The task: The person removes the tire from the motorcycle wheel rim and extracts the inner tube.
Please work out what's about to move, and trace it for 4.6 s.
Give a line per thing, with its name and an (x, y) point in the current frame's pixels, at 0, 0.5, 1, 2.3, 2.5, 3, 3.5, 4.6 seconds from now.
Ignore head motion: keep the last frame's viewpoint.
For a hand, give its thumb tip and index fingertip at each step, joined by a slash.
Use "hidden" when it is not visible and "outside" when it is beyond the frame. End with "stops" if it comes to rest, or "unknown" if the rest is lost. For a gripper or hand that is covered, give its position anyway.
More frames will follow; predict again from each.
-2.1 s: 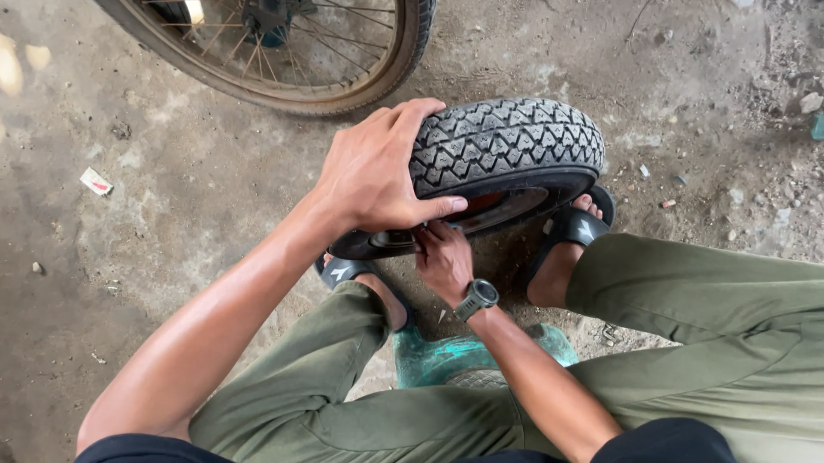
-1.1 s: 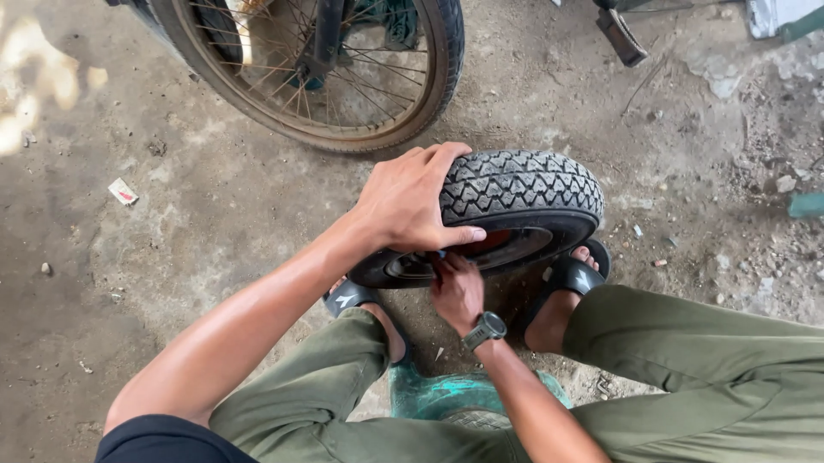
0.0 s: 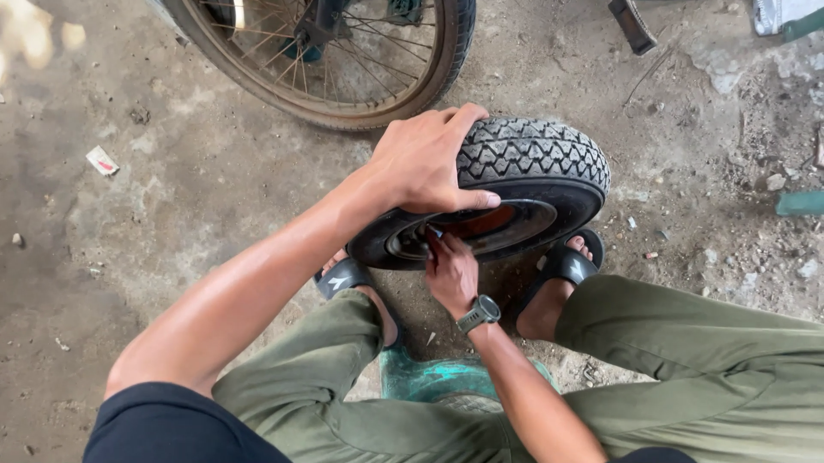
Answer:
small scooter wheel with treaded tire: (484, 193) (487, 193) (491, 196) (494, 198) (495, 200) (496, 199) (501, 198) (516, 197)
small thin metal tool: (433, 237) (437, 237) (442, 238) hidden hidden hidden hidden (433, 259)
left hand: (492, 200)/(484, 119) (500, 204)/(491, 122) (504, 206)/(495, 123) (508, 215)/(499, 130) (508, 219)/(500, 132) (508, 216)/(500, 131) (509, 223)/(504, 133) (508, 224)/(501, 134)
right hand: (428, 250)/(427, 238) (431, 250)/(430, 237) (438, 250)/(435, 236) (439, 248)/(437, 238) (445, 251)/(446, 240) (448, 248)/(448, 237) (447, 255)/(448, 240) (435, 256)/(428, 245)

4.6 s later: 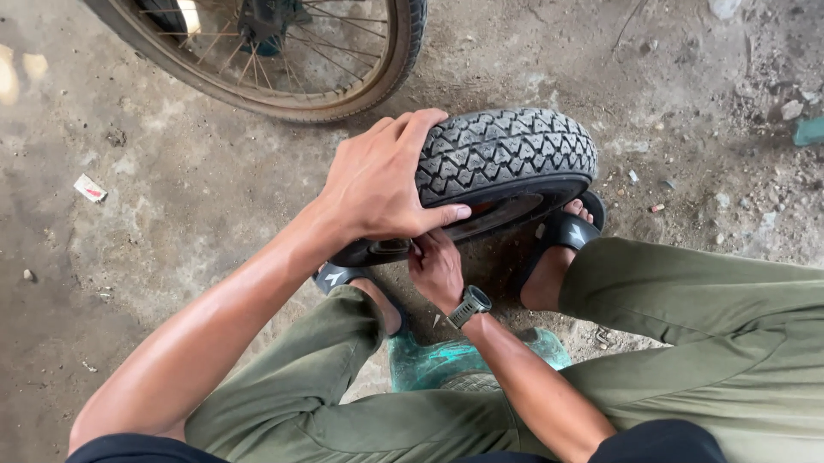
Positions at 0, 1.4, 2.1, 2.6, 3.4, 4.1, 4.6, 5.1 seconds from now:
small scooter wheel with treaded tire: (469, 184) (472, 182) (476, 183) (482, 182) (486, 182) (486, 184) stops
left hand: (463, 215)/(443, 116) (455, 214)/(437, 115) (446, 220)/(431, 118) (438, 226)/(423, 122) (439, 228)/(424, 126) (442, 229)/(425, 126) (444, 233)/(428, 134) (446, 235)/(430, 133)
right hand: (417, 245)/(409, 235) (421, 247)/(413, 235) (418, 247)/(416, 243) stops

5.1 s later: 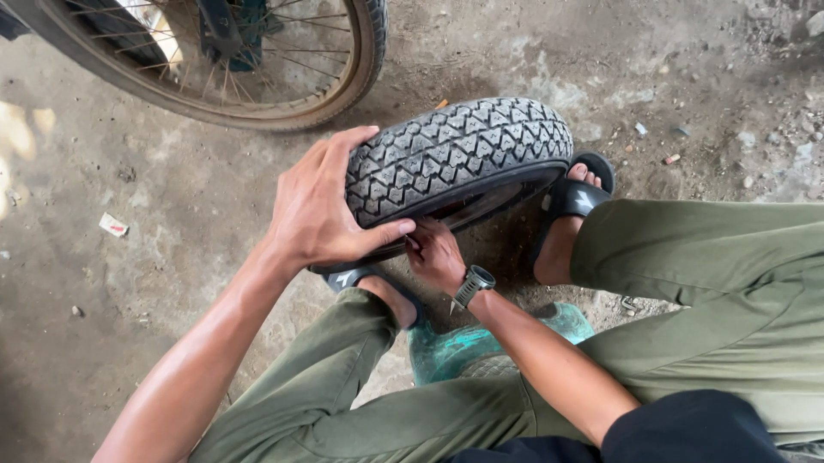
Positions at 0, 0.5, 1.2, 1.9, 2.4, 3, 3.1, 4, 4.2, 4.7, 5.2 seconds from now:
small scooter wheel with treaded tire: (440, 177) (439, 178) (437, 179) (426, 182) stops
right hand: (407, 240)/(409, 241) (409, 239)/(407, 240) (412, 240)/(410, 239) (413, 238)/(416, 236) (415, 238)/(416, 236) (420, 243)/(422, 231) (422, 243)/(423, 231) (427, 240)/(426, 223) (425, 241)/(425, 223) (423, 245)/(426, 240) (419, 242)/(421, 241)

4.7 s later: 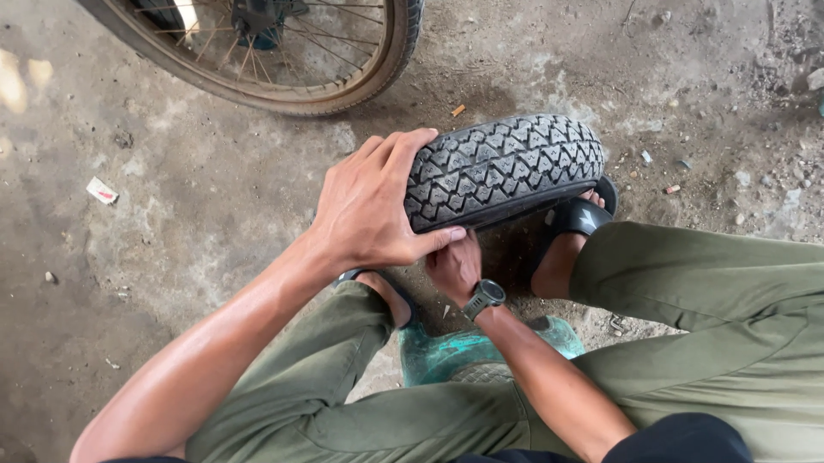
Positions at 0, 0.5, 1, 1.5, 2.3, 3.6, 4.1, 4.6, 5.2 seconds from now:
small scooter wheel with treaded tire: (466, 184) (468, 184) (469, 178) (482, 174) (478, 175) (476, 177) stops
small thin metal tool: hidden hidden (431, 253) (423, 241) (411, 241) stops
left hand: (455, 237)/(432, 133) (454, 237)/(433, 132) (447, 234)/(427, 128) (428, 228)/(408, 130) (415, 230)/(393, 136) stops
right hand: (434, 247)/(437, 242) (431, 243)/(433, 242) (427, 244)/(433, 258) (420, 240)/(420, 238) (404, 238)/(414, 251) (412, 236)/(410, 243) (411, 236)/(408, 243) (411, 235)/(408, 242) (407, 245)/(410, 240)

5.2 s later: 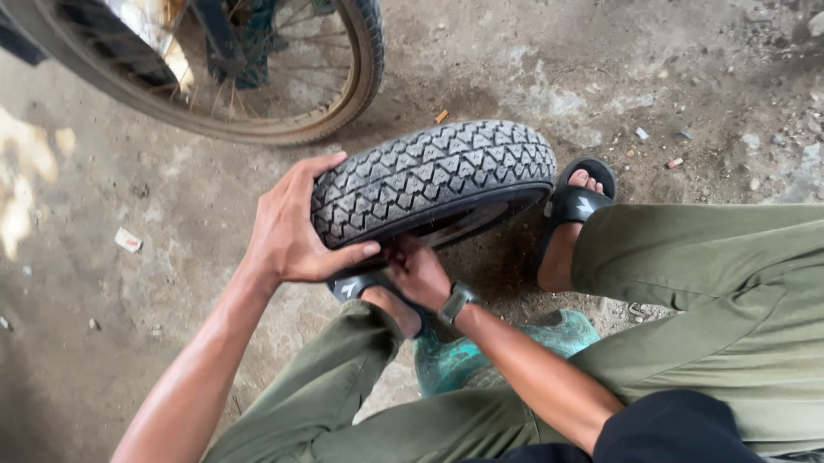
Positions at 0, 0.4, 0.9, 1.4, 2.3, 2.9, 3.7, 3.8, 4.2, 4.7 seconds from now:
right hand: (391, 259)/(393, 254) (394, 248)/(384, 250) (395, 245)/(386, 251) (402, 242)/(397, 240) (395, 250)/(391, 243) (388, 258)/(385, 253) (384, 254)/(377, 245) (394, 255)/(387, 244) (385, 250)/(375, 242) (386, 254)/(380, 247)

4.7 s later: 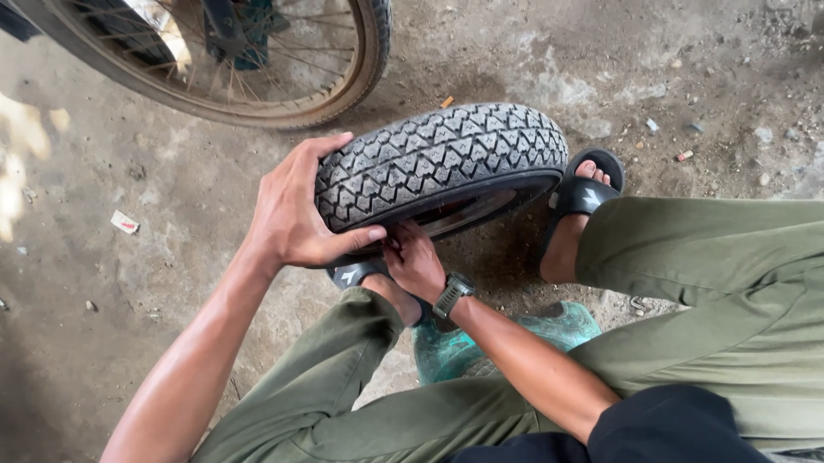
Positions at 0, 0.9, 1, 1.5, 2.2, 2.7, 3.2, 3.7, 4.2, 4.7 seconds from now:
small thin metal tool: (391, 244) (398, 248) (397, 247) (397, 252) (401, 247) (400, 249) (406, 248) (410, 250) (412, 246) (413, 244)
left hand: (379, 235)/(346, 139) (375, 234)/(346, 138) (377, 234)/(346, 140) (377, 236)/(344, 143) (374, 240)/(344, 145) (378, 241)/(347, 148) (383, 240)/(350, 144) (389, 240)/(358, 144) (402, 232)/(370, 136) (408, 233)/(374, 130)
right hand: (389, 243)/(384, 237) (393, 239)/(385, 234) (394, 240)/(381, 230) (390, 248)/(382, 237) (394, 243)/(394, 242) (394, 247)/(391, 242) (398, 244)/(394, 235) (406, 247)/(404, 246) (410, 241)/(410, 246) (409, 239)/(411, 245)

